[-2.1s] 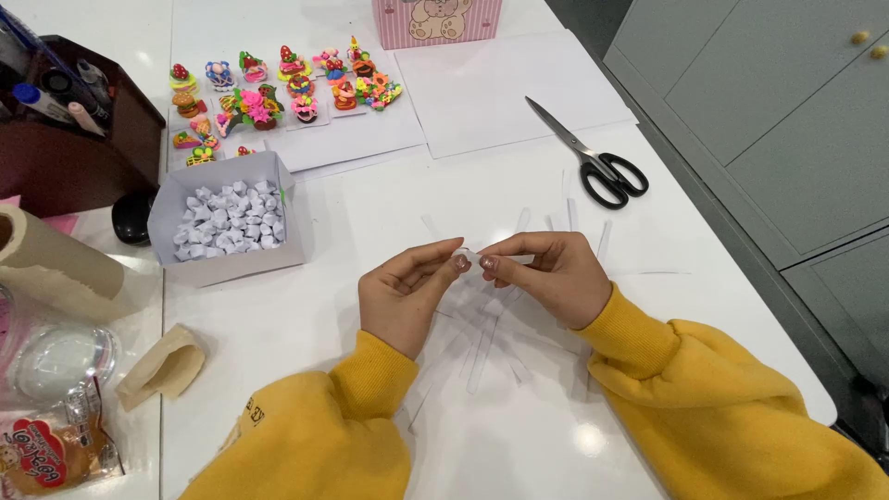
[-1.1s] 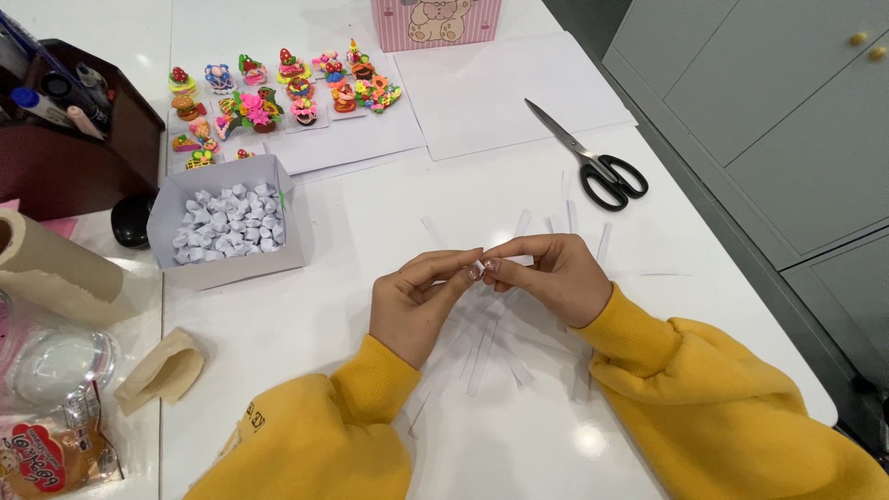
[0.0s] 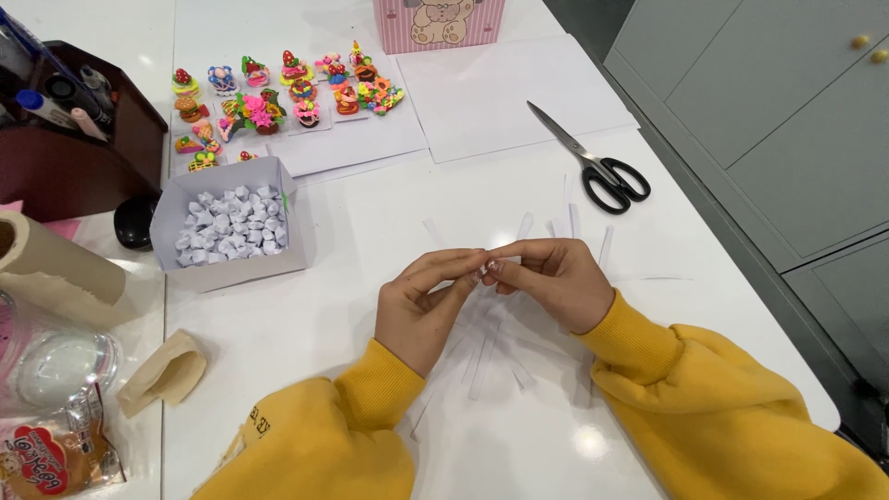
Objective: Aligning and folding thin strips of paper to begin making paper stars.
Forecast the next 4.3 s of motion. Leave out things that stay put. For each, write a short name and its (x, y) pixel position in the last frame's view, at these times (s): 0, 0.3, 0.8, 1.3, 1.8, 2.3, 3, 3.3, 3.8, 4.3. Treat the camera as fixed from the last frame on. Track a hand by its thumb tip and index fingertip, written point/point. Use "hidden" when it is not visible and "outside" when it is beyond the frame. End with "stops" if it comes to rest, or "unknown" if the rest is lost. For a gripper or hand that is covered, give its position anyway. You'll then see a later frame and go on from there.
left hand: (476, 277)/(483, 255) (470, 274)/(467, 249) (464, 273)/(459, 251) (472, 271)/(469, 244) (471, 269)/(468, 256) (471, 272)/(476, 260) (466, 272)/(469, 260) (469, 276)/(473, 263) (472, 281)/(477, 269) (476, 282)/(481, 272)
right hand: (489, 268)/(479, 256) (485, 271)/(476, 260) (484, 275)/(474, 267) (489, 270)/(479, 263) (488, 271)/(481, 266) (486, 275)/(479, 270) (487, 287)/(478, 259) (491, 287)/(482, 271) (490, 288)/(484, 282) (492, 288)/(488, 269)

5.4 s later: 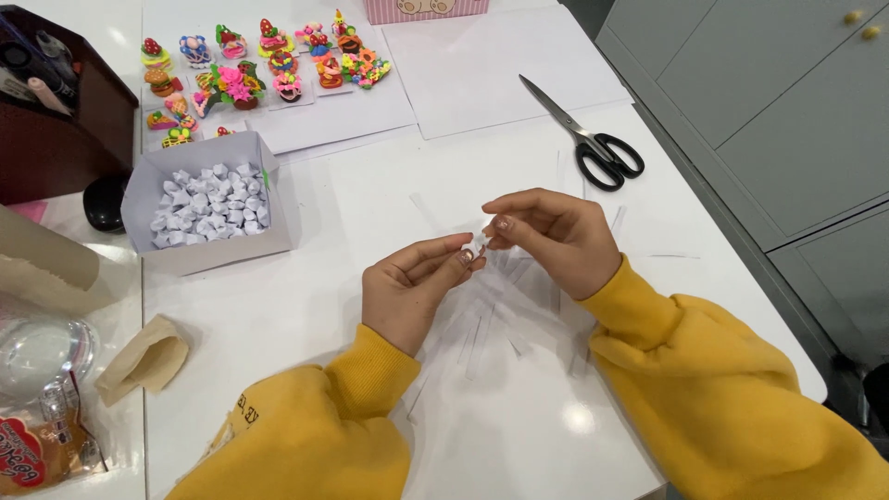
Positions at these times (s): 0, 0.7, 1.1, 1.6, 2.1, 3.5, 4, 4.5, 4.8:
small white folded paper star: (478, 243) (495, 277) (485, 264) (475, 258) (480, 260) (478, 254) stops
left hand: (475, 258)/(471, 237) (490, 281)/(492, 261) (483, 268)/(486, 248) (472, 264)/(471, 244) (483, 269)/(481, 247) (479, 267)/(473, 242) stops
right hand: (498, 224)/(485, 209) (503, 281)/(495, 274) (498, 272)/(493, 262) (487, 272)/(481, 255) (486, 273)/(487, 256) (488, 271)/(486, 252) (491, 266)/(490, 249) (486, 261)/(488, 242) (485, 260)/(490, 242)

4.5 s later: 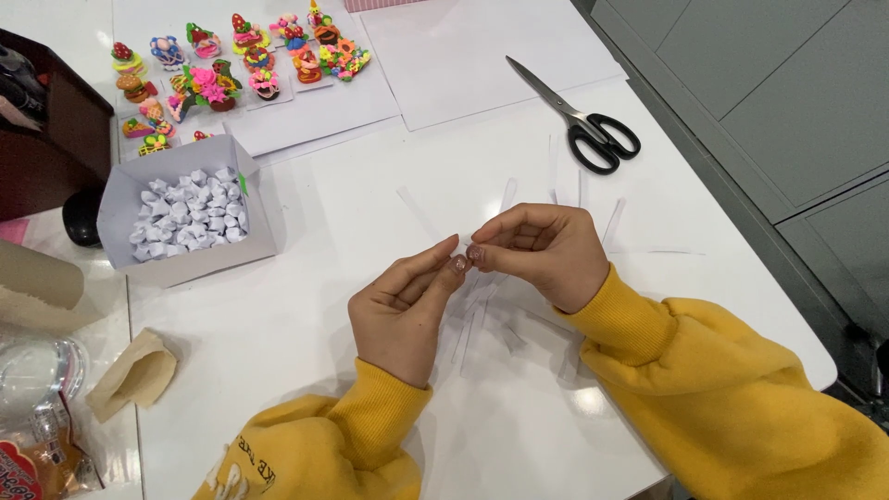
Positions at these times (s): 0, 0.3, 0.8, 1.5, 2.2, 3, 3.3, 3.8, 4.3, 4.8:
small white folded paper star: (463, 249) (463, 248) (462, 248) (467, 250) (474, 257) (478, 261) (477, 258) (483, 261) (484, 263) (472, 256)
left hand: (465, 268)/(456, 245) (470, 268)/(456, 245) (467, 268)/(455, 238) (468, 275)/(461, 244) (475, 279)/(470, 253) (482, 281)/(474, 253) (480, 279)/(471, 252) (481, 279)/(478, 252) (483, 280)/(480, 253) (470, 272)/(467, 248)
right hand: (472, 258)/(474, 238) (471, 257)/(475, 238) (470, 257)/(477, 237) (475, 258)/(480, 237) (485, 262)/(484, 237) (498, 260)/(489, 248) (497, 253)/(486, 240) (497, 260)/(487, 257) (495, 269)/(486, 258) (477, 264)/(481, 256)

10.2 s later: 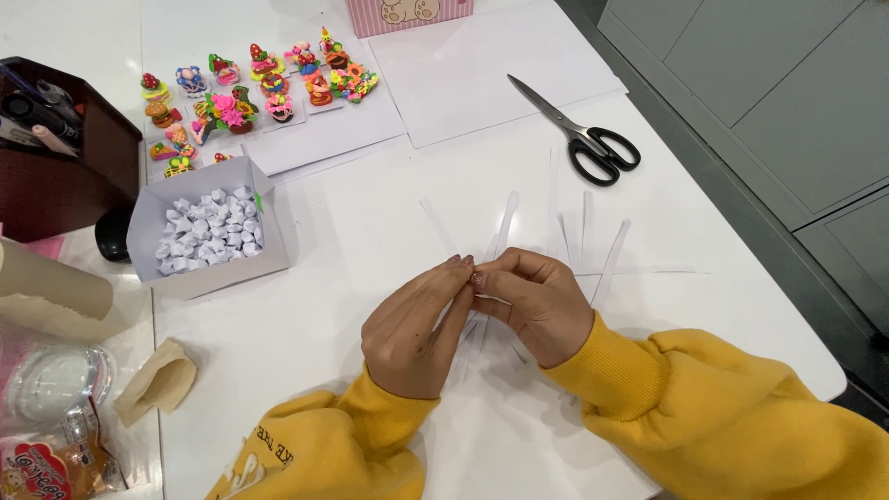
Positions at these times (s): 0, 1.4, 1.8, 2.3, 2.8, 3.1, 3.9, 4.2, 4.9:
small white folded paper star: (471, 275) (458, 264) (458, 266) (458, 261) (447, 252) (449, 252) (456, 260) (457, 263) (450, 249)
left hand: (471, 285)/(472, 268) (449, 261)/(458, 247) (449, 264)/(461, 251) (458, 265)/(465, 248) (438, 249)/(443, 235) (439, 251)/(446, 238) (448, 259)/(454, 245) (448, 262)/(457, 248) (438, 249)/(444, 234)
right hand: (470, 278)/(470, 274) (463, 270)/(460, 256) (460, 281)/(464, 263) (459, 273)/(463, 258) (450, 270)/(452, 256) (453, 269)/(454, 257) (461, 271)/(462, 259) (458, 273)/(461, 265) (459, 266)/(459, 247)

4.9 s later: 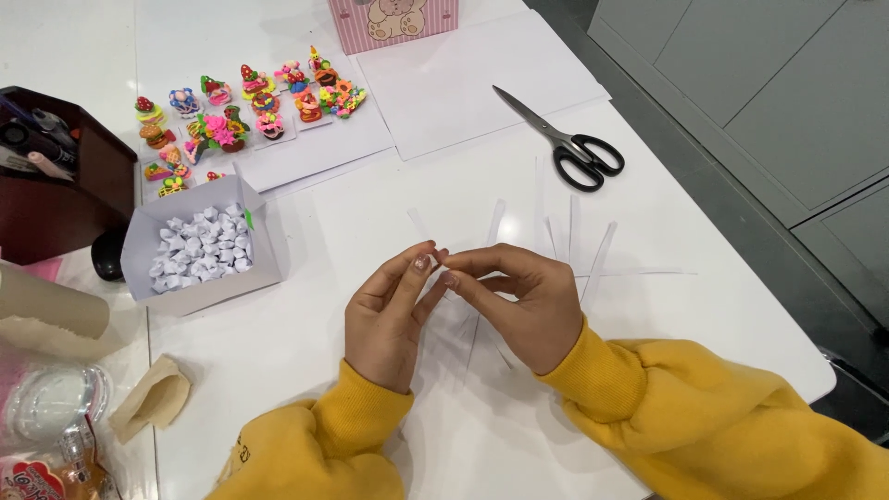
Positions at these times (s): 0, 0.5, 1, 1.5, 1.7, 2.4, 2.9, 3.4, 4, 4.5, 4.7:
small white folded paper star: (435, 261) (441, 270) (440, 266) (441, 269) (441, 269) (427, 259) (436, 268) (439, 271) (433, 274) (431, 292) (415, 288)
left hand: (423, 262)/(431, 246) (435, 268)/(435, 257) (436, 263)/(433, 255) (432, 268)/(433, 257) (435, 269)/(435, 260) (418, 256)/(421, 244) (428, 264)/(430, 254) (433, 270)/(434, 261) (422, 271)/(415, 236) (357, 240)/(416, 239) (370, 232)/(428, 236)
right hand: (444, 278)/(443, 259) (445, 284)/(447, 268) (447, 280)/(448, 267) (448, 280)/(451, 271) (448, 278)/(449, 272) (444, 275)/(441, 253) (441, 282)/(444, 269) (442, 282)/(447, 273) (438, 290)/(436, 263) (438, 306)/(435, 282) (416, 296)/(409, 278)

